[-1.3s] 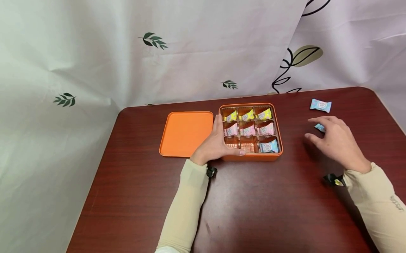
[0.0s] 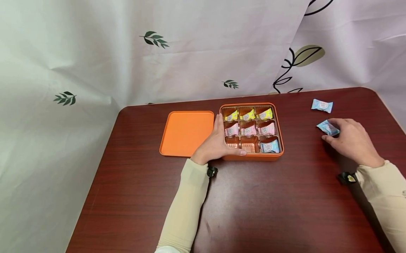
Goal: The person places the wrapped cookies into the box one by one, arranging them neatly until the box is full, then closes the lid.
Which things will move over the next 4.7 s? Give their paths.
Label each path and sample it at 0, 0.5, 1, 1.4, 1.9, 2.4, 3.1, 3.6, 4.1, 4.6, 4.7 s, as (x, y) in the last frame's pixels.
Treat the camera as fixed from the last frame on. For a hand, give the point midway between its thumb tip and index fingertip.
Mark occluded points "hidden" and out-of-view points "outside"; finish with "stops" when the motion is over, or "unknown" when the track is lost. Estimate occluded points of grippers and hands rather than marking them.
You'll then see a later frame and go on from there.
blue wrapped cookie: (328, 128) (327, 128) (328, 128) (327, 129) (327, 128) (326, 128) (324, 128) (321, 126) (317, 125) (312, 125) (310, 126)
right hand: (329, 128) (331, 130) (333, 130) (334, 129) (334, 129) (333, 129) (330, 129) (326, 128) (322, 127) (317, 128) (316, 128)

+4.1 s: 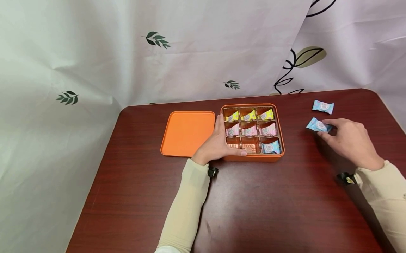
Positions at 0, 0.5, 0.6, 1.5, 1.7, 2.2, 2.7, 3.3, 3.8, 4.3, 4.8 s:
blue wrapped cookie: (318, 126) (313, 126) (311, 126) (301, 128) (298, 129) (292, 131) (284, 131) (273, 137) (267, 139) (262, 142) (257, 143)
right hand: (324, 128) (318, 129) (317, 129) (305, 131) (301, 131) (295, 132) (286, 134) (275, 139) (269, 142) (261, 144) (257, 145)

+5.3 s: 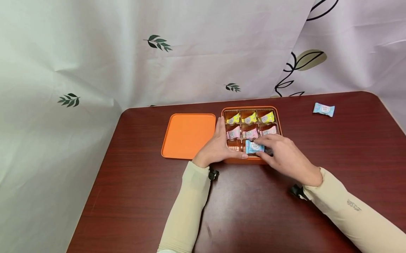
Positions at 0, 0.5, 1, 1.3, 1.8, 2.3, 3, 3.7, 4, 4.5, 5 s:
right hand: (254, 149) (252, 150) (252, 149) (250, 148) (248, 148) (248, 148) (248, 149) (253, 147) (256, 145) (266, 140) (276, 134)

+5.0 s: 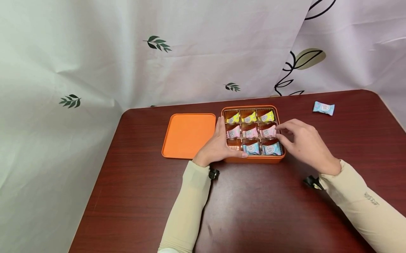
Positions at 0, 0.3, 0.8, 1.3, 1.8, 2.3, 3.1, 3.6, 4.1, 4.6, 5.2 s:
right hand: (276, 133) (282, 131) (294, 127) (303, 123) (314, 119) (322, 114) (327, 109) (327, 109) (328, 110) stops

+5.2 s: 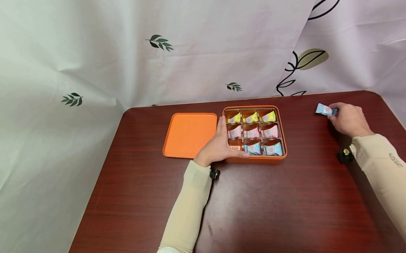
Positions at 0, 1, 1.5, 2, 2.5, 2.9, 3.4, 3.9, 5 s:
blue wrapped cookie: (326, 110) (321, 112) (318, 111) (311, 111) (303, 113) (296, 115) (285, 120) (272, 126) (252, 137)
right hand: (333, 111) (328, 113) (324, 112) (319, 111) (311, 113) (303, 116) (291, 122) (276, 128) (255, 139)

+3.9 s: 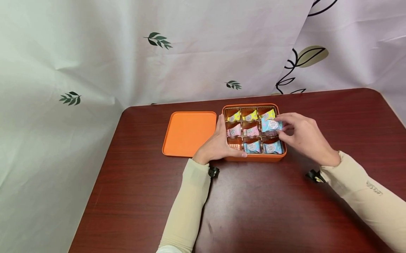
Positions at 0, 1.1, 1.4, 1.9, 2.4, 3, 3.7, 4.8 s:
blue wrapped cookie: (271, 124) (251, 135) (246, 139) (241, 142) (238, 143) (236, 145) stops
right hand: (276, 127) (254, 137) (250, 140) (244, 141) (240, 143) (236, 145) stops

